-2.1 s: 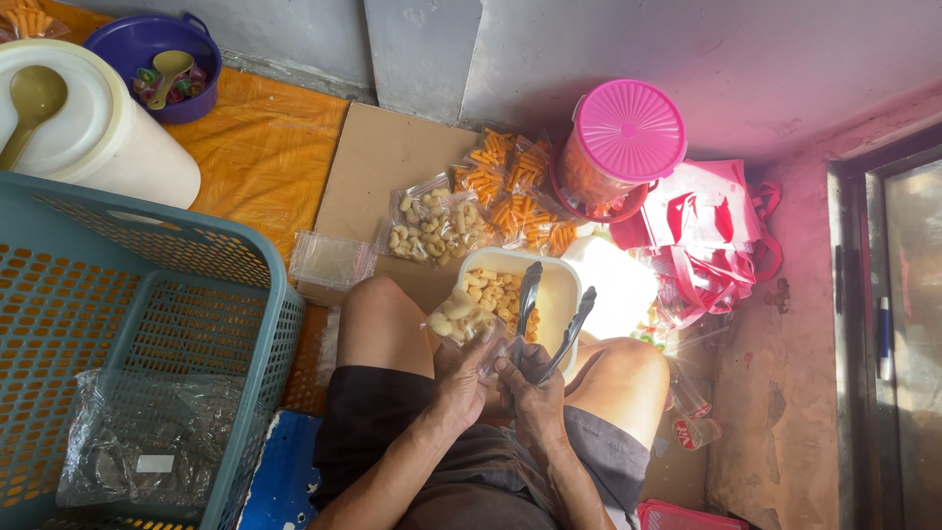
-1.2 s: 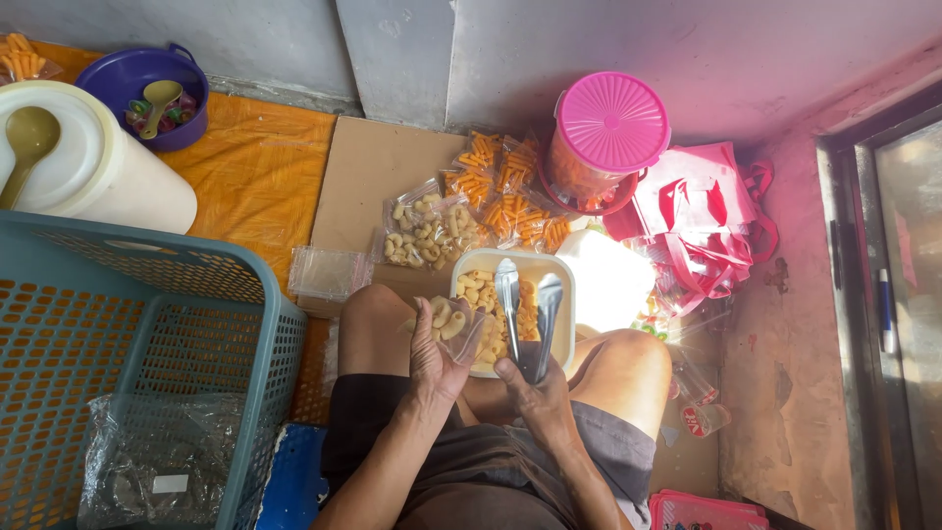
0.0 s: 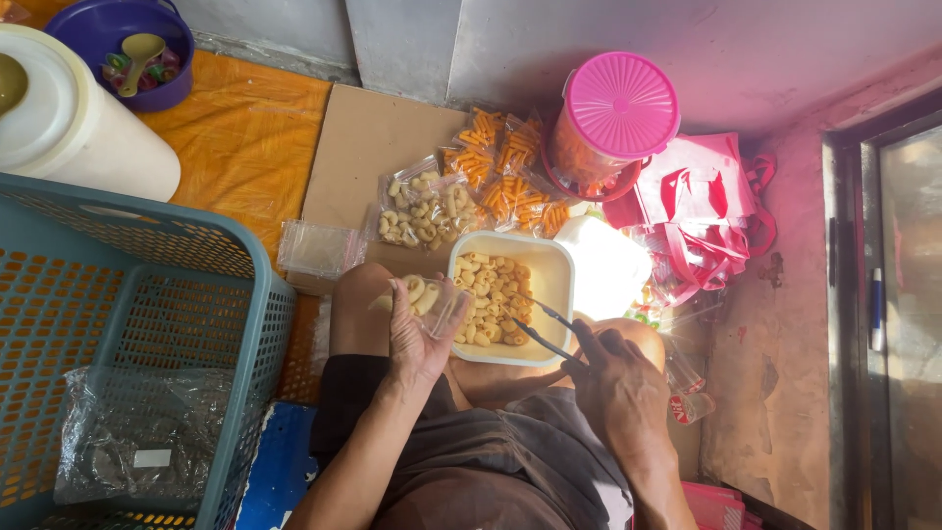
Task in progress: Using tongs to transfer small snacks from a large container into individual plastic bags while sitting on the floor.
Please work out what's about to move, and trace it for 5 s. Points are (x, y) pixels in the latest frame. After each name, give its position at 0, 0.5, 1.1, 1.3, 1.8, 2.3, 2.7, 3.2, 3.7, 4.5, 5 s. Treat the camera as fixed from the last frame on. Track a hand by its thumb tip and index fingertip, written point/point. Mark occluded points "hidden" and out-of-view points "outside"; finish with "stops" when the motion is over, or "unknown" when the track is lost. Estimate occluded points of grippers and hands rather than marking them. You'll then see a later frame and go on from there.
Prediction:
metal tongs: (548, 330) (516, 325) (555, 339) (522, 345) (499, 343) (484, 336) (486, 336) (509, 329) (509, 325) (510, 318) (530, 328)
left hand: (395, 283)/(417, 291) (387, 280)/(417, 282) (381, 278)/(416, 280) (397, 281)/(426, 280) (418, 289)/(433, 281) (418, 290)/(433, 282) (408, 288)/(425, 281) (390, 283)/(409, 279) (394, 279)/(412, 279) (397, 277)/(422, 279) (411, 278)/(419, 277)
right hand: (567, 363)/(571, 327) (547, 341)/(530, 323) (588, 368)/(572, 330) (553, 378)/(539, 335) (523, 370)/(510, 333) (508, 362)/(493, 333) (510, 363)/(496, 328) (546, 340)/(529, 327) (535, 334)/(528, 327) (572, 331)/(532, 309) (565, 344)/(556, 335)

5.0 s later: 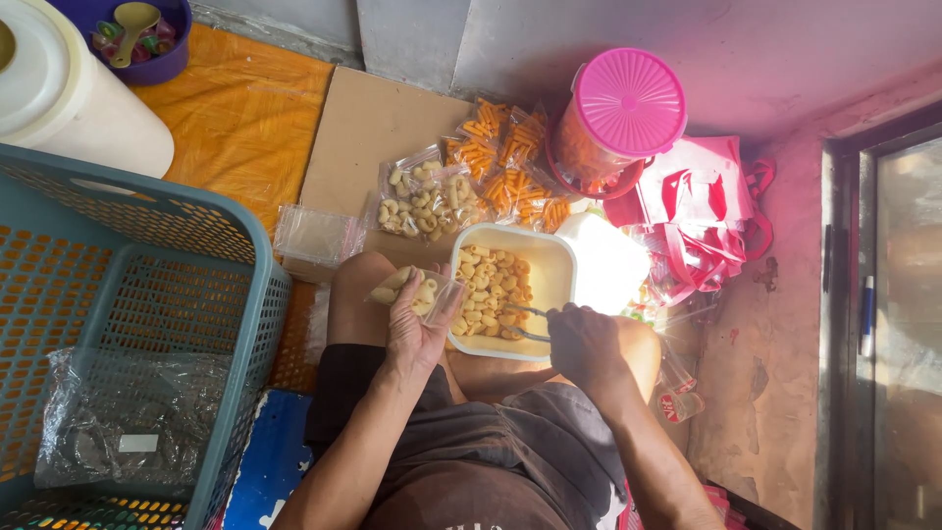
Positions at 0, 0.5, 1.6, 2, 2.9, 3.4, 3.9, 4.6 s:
metal tongs: (533, 324) (522, 329) (505, 299) (528, 297) (514, 349) (544, 343) (516, 326) (532, 317)
clear zip bag of pale macaroni snacks: (417, 291) (416, 291) (414, 294) (416, 293) (437, 283) (433, 289) (434, 288) (419, 282)
left hand: (416, 269)/(424, 269) (414, 270)/(422, 269) (410, 271)/(417, 270) (414, 271)/(419, 268) (439, 266)/(441, 258) (445, 274)/(439, 276) (453, 278)/(444, 273) (430, 267)/(424, 260)
right hand: (568, 341)/(559, 332) (557, 347)/(550, 340) (536, 317)/(526, 298) (556, 316)/(547, 298) (543, 376)/(532, 337) (566, 369)/(553, 332) (545, 359)/(536, 319) (559, 341)/(556, 325)

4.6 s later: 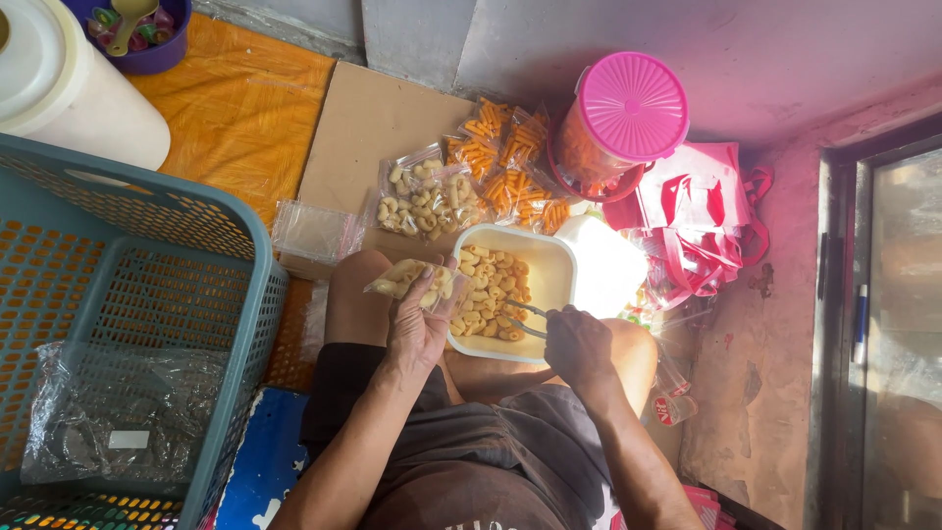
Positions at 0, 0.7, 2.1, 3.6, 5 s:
clear zip bag of pale macaroni snacks: (419, 283) (416, 285) (459, 297) (510, 356) (525, 361)
left hand: (432, 268)/(425, 260) (431, 270)/(430, 266) (453, 281)/(467, 260) (538, 330)/(494, 303) (540, 338)/(521, 292)
right hand: (558, 344)/(554, 328) (573, 346)/(564, 321) (494, 324)/(482, 325) (560, 334)/(576, 325) (551, 339)/(570, 323)

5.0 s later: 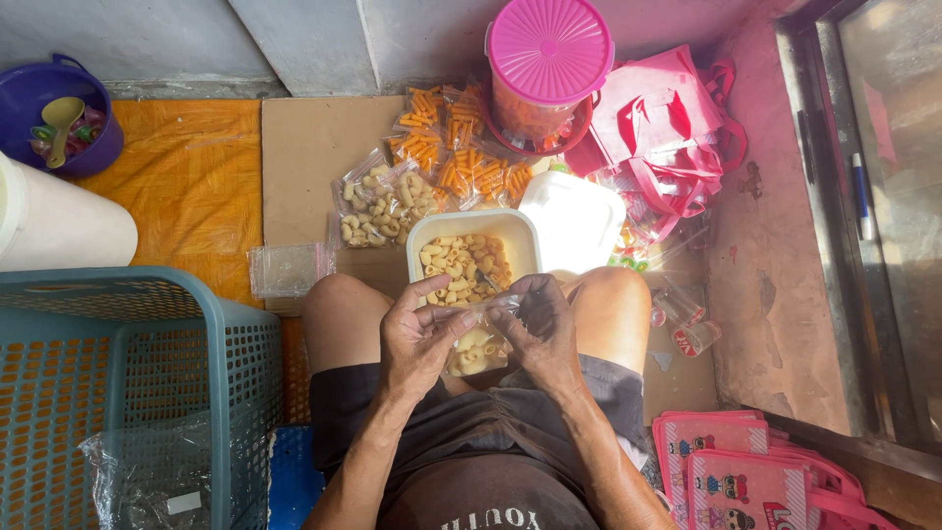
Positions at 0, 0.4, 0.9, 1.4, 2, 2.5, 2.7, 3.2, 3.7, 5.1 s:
metal tongs: (490, 283) (490, 283) (490, 283) (490, 283) (490, 283) (490, 283) (490, 283) (471, 315) (479, 301) (500, 317)
clear zip bag of pale macaroni snacks: (478, 342) (478, 344) (468, 348) (463, 358) (448, 343) (444, 367) (397, 313) (342, 231) (337, 241) (337, 241)
clear zip bag of pale macaroni snacks: (414, 196) (414, 196) (414, 196) (414, 196) (414, 196) (414, 196) (414, 196) (414, 196) (408, 197) (391, 170)
left hand: (474, 317)/(450, 277) (478, 326)/(453, 271) (451, 332)/(432, 283) (459, 339)/(453, 309) (420, 320)/(425, 327) (419, 315)/(423, 320) (356, 276)/(367, 283) (301, 216)/(309, 215) (386, 215)/(377, 189) (397, 210)/(397, 175)
right hand: (488, 315)/(506, 293) (482, 323)/(500, 303) (484, 324)/(505, 312) (465, 343)/(476, 330) (475, 338)/(486, 334) (482, 319)/(503, 323) (487, 311)/(505, 301) (467, 338)/(481, 303) (489, 331)/(497, 311) (510, 347)/(516, 329)

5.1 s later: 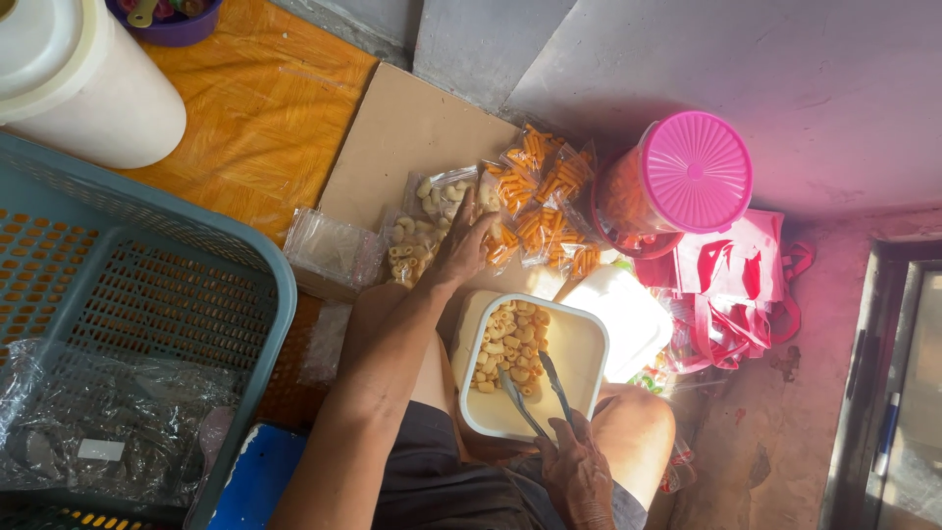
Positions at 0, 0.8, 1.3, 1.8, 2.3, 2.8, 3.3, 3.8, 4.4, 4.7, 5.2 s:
metal tongs: (542, 403) (540, 403) (541, 402) (541, 401) (553, 394) (381, 246) (408, 231) (518, 379) (584, 454) (584, 454) (580, 432)
clear zip bag of pale macaroni snacks: (411, 250) (430, 246) (421, 243) stops
empty clear zip bag: hidden hidden (330, 243) (333, 246) (335, 246) (328, 244) (328, 241) (430, 277) (496, 333) (505, 353) (517, 371)
left hand: (476, 243)/(494, 212) (428, 229)/(419, 209) (364, 260)/(352, 253) (361, 265)/(356, 257) (335, 265)/(342, 260) (335, 253)/(336, 256) (347, 249)/(350, 243) (438, 304)/(444, 294) (490, 359)/(498, 352) (488, 356)/(492, 350) (526, 404)/(533, 396)
right hand: (541, 440)/(551, 422) (541, 437)/(554, 420) (545, 434)/(561, 413) (545, 432)/(563, 414) (567, 431)/(575, 403) (412, 263)/(413, 252) (423, 268)/(432, 248) (534, 414)/(536, 376) (594, 487)/(584, 443) (596, 489)/(586, 447) (583, 466)/(579, 429)

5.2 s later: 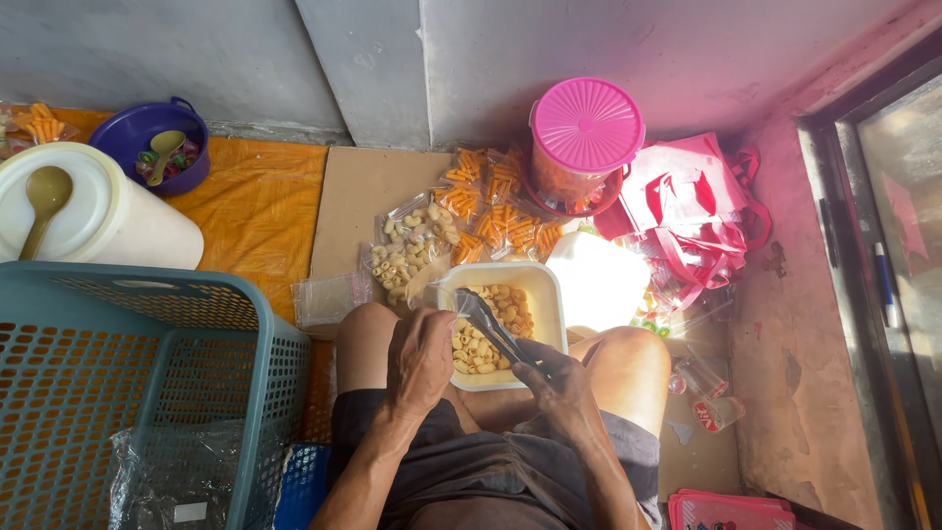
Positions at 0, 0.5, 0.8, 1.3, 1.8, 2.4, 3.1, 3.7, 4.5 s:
metal tongs: (497, 333) (475, 351) (487, 366) (465, 341) (463, 372) (466, 364) (490, 320) (509, 331) (494, 350)
empty clear zip bag: (430, 299) (412, 312) (389, 303) (423, 319) (405, 313) (415, 328) (401, 325) (384, 305) (397, 312)
left hand: (449, 324)/(449, 314) (423, 313)/(414, 270) (389, 286)/(396, 276) (483, 329)/(471, 302) (389, 322)/(437, 290) (432, 324)/(439, 309) (419, 311)/(426, 313) (389, 289)/(403, 294) (389, 293)/(408, 295)
right hand: (516, 365)/(518, 343) (510, 390)/(501, 371) (511, 406)/(515, 367) (473, 379)/(474, 347) (485, 384)/(469, 397) (474, 387)/(481, 375) (507, 329)/(517, 308) (532, 347)/(530, 330) (530, 380)/(509, 345)

